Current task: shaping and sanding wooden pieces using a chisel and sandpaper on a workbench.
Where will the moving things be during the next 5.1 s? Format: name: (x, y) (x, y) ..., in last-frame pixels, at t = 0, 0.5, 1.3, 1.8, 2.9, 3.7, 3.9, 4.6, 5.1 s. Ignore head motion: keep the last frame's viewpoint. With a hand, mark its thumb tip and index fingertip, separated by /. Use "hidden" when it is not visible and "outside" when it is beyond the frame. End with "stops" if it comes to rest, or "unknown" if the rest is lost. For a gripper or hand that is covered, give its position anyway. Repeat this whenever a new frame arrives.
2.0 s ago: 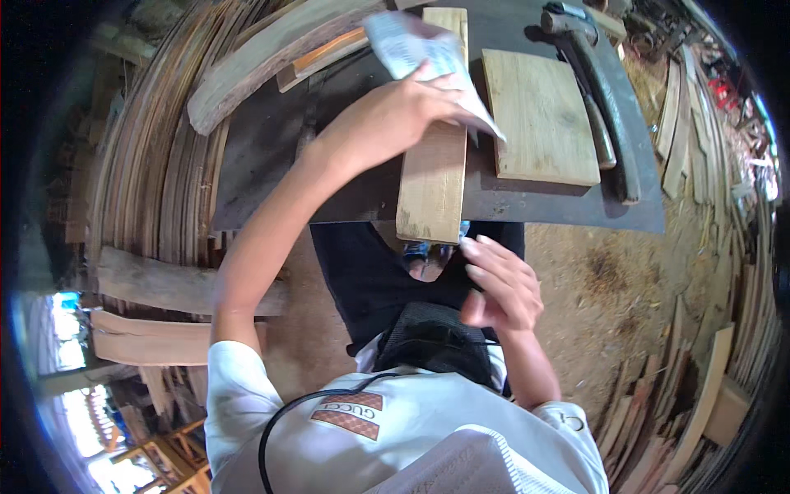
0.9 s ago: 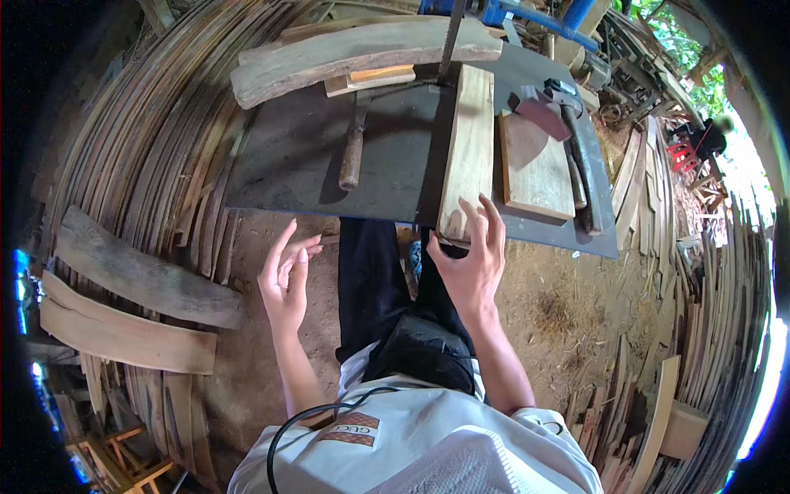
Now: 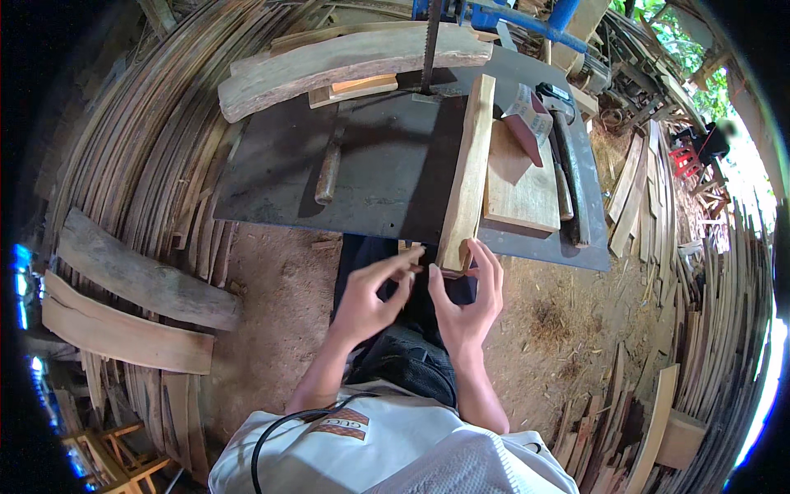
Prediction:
long pale wooden block: (468, 170) (468, 173) (469, 147) (461, 161) (465, 162) (472, 164) (469, 162) (482, 157) (470, 157)
wooden-handled chisel: (333, 148) (333, 148) (405, 215) (474, 239) (486, 238) (497, 212) (497, 197) (454, 222) (449, 225)
left hand: (408, 278)/(419, 249) (338, 192)/(331, 160) (418, 253)/(427, 238) (441, 312)/(465, 295) (442, 318)/(469, 302) (441, 317)/(468, 302) (426, 317)/(428, 304) (457, 337)/(459, 286) (469, 274)/(442, 273)
right hand: (440, 271)/(471, 240) (435, 272)/(463, 242) (404, 226)/(394, 195) (453, 270)/(469, 271) (483, 276)/(497, 295) (484, 221)/(499, 248) (478, 195)/(490, 218) (472, 268)/(488, 234) (430, 282)/(430, 265)

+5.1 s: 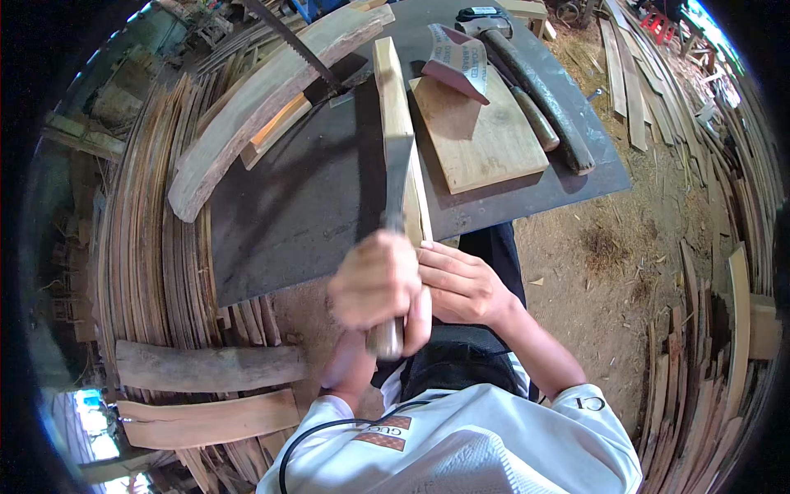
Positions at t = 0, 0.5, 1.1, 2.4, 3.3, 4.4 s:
long pale wooden block: (399, 138) (403, 140) (404, 136) (424, 143) (438, 152) (438, 149)
sheet of sandpaper: (457, 63) (457, 63) (457, 63) (438, 63) (413, 96) (407, 111)
wooden-handled chisel: (391, 237) (355, 193) (363, 196) (295, 228) stops
left hand: (428, 288)/(402, 296) (397, 244)/(366, 264) (409, 222)/(379, 245) (319, 255)/(296, 248) (452, 301)/(469, 274) (451, 304)/(461, 284)
right hand: (422, 291)/(408, 277) (429, 279)/(407, 268) (435, 272)/(413, 267) (464, 92)/(464, 78) (446, 163)/(418, 145) (431, 165)/(416, 159)

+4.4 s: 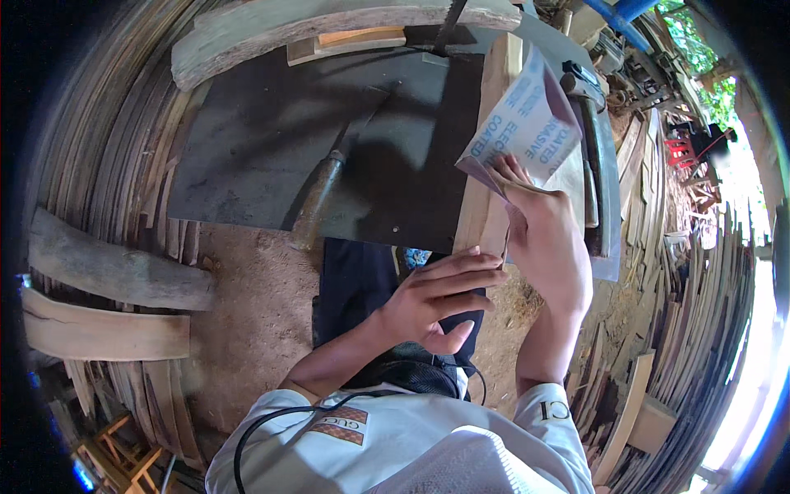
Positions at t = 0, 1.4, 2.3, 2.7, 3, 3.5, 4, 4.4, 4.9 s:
long pale wooden block: (488, 161) (495, 151) (489, 164) (496, 154) (493, 159) (499, 152) (491, 161) (481, 163) (467, 162)
sheet of sandpaper: (523, 130) (498, 72) (514, 135) (510, 99) (505, 106) (345, 85) (322, 116) stops
left hand: (462, 319)/(481, 306) (471, 104)/(497, 110) (470, 142)/(519, 153) (481, 117)/(518, 125) (474, 118)/(504, 124) (297, 113)/(318, 103) (244, 144)/(236, 110) (296, 254)/(284, 227) (308, 234)/(296, 206)
right hand: (510, 188)/(496, 172) (445, 278)/(448, 257) (448, 274)/(445, 257) (450, 276)/(450, 262) (447, 275)/(451, 260) (452, 261)/(479, 231) (458, 269)/(472, 237) (459, 279)/(466, 246) (478, 284)/(481, 259)

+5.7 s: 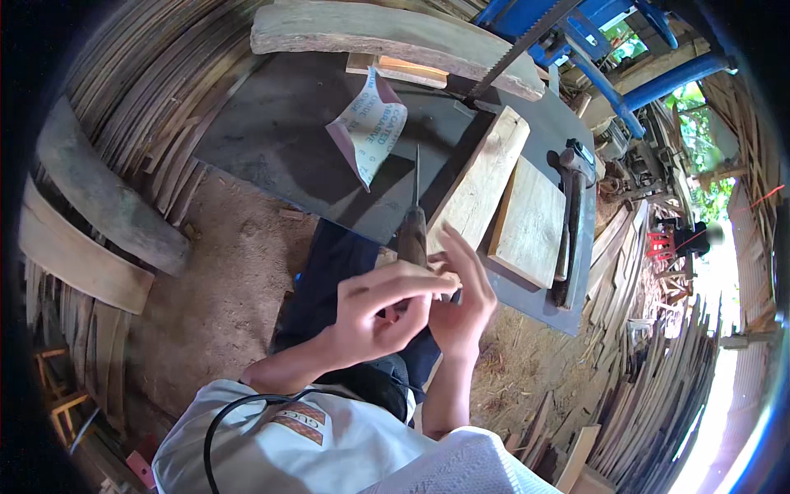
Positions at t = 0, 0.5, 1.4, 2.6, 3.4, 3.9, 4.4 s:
long pale wooden block: (476, 185) (476, 185) (472, 202) (469, 199) (521, 212) (521, 212) (508, 210)
wooden-handled chisel: (413, 228) (502, 268) (503, 242) (532, 230) (392, 225) (436, 262) (469, 231)
left hand: (422, 285)/(444, 275) (397, 324)/(421, 319) (392, 318)/(422, 315) (381, 318)/(406, 313) (427, 261)/(419, 212) (374, 380)/(387, 323) (452, 299)/(445, 281)
right hand: (439, 273)/(448, 236) (465, 296)/(480, 291) (476, 251)/(485, 270) (523, 225)/(528, 244) (392, 257)/(414, 205) (440, 313)/(457, 301) (413, 304)/(420, 292)

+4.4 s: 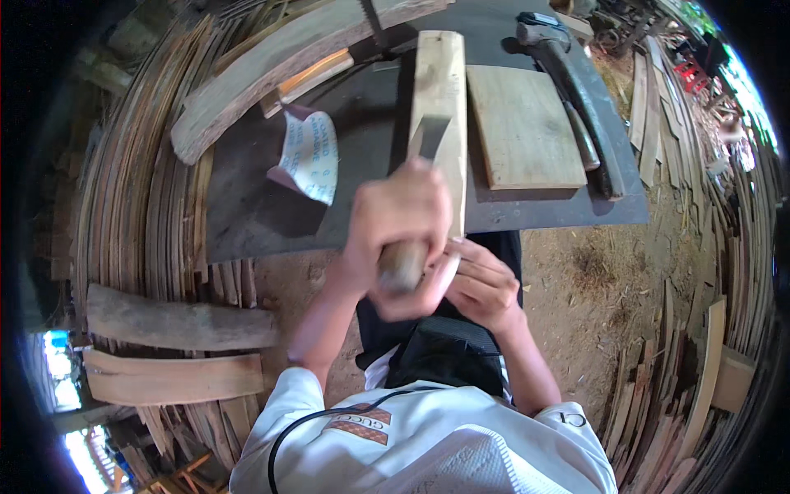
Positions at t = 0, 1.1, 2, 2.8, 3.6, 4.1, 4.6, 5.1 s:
long pale wooden block: (439, 142) (424, 142) (424, 145) (429, 150) (423, 148) (437, 144) (430, 148) (436, 144)
sheet of sandpaper: (306, 154) (306, 154) (306, 154) (264, 168) (441, 137) (442, 120) (439, 88) (430, 112)
wooden-handled chisel: (416, 191) (413, 192) (372, 130) (328, 132) stops
left hand: (437, 273)/(417, 260) (449, 251)/(430, 236) (411, 142)/(400, 124) (258, 211)/(216, 181) (439, 296)/(455, 280) (445, 294)/(465, 272) (437, 295)/(459, 271) (436, 294)/(458, 270)
right hand: (438, 281)/(433, 269) (449, 278)/(444, 274) (443, 269)/(439, 266) (448, 269)/(444, 249) (461, 189)/(424, 161) (465, 180)/(435, 159) (462, 161)/(432, 128) (445, 177)/(420, 154)

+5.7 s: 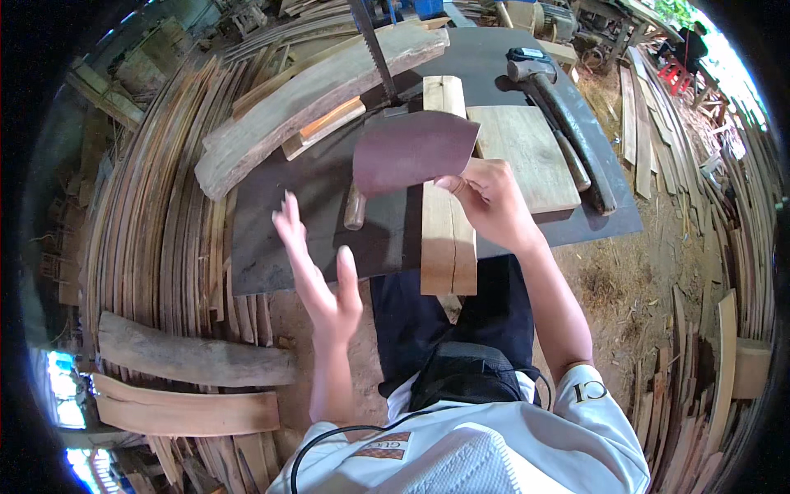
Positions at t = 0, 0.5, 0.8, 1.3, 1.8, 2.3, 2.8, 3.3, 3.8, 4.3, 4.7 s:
long pale wooden block: (448, 185) (448, 185) (443, 183) (447, 186) (450, 185) (448, 189) (451, 179) (449, 173) (447, 162) (469, 155) (467, 155)
sheet of sandpaper: (413, 151) (394, 160) (430, 140) (431, 136) (444, 160) (439, 168) (392, 162) (306, 217) (285, 220) (274, 212) (274, 212)
wooden-handled chisel: (357, 195) (357, 195) (357, 195) (357, 195) (357, 195) (357, 195) (357, 195) (357, 195) (357, 195) (357, 195) (360, 173)
left hand: (350, 250)/(282, 211) (389, 195)/(394, 190) (416, 171)/(452, 156) (424, 170)/(455, 157) (453, 182)/(478, 177) (448, 195)/(470, 186) (392, 186)/(395, 178) (321, 242)/(318, 229) (304, 239)/(301, 240) (309, 229)/(256, 199) (366, 215)/(359, 184)
right hand: (437, 180)/(439, 176) (462, 252)/(465, 229) (437, 299)/(430, 278) (436, 308)/(432, 282) (451, 301)/(441, 280) (460, 296)/(445, 278) (446, 298)/(443, 267) (427, 293)/(422, 263) (448, 278)/(468, 234) (500, 264)/(507, 232) (528, 266)/(532, 227)

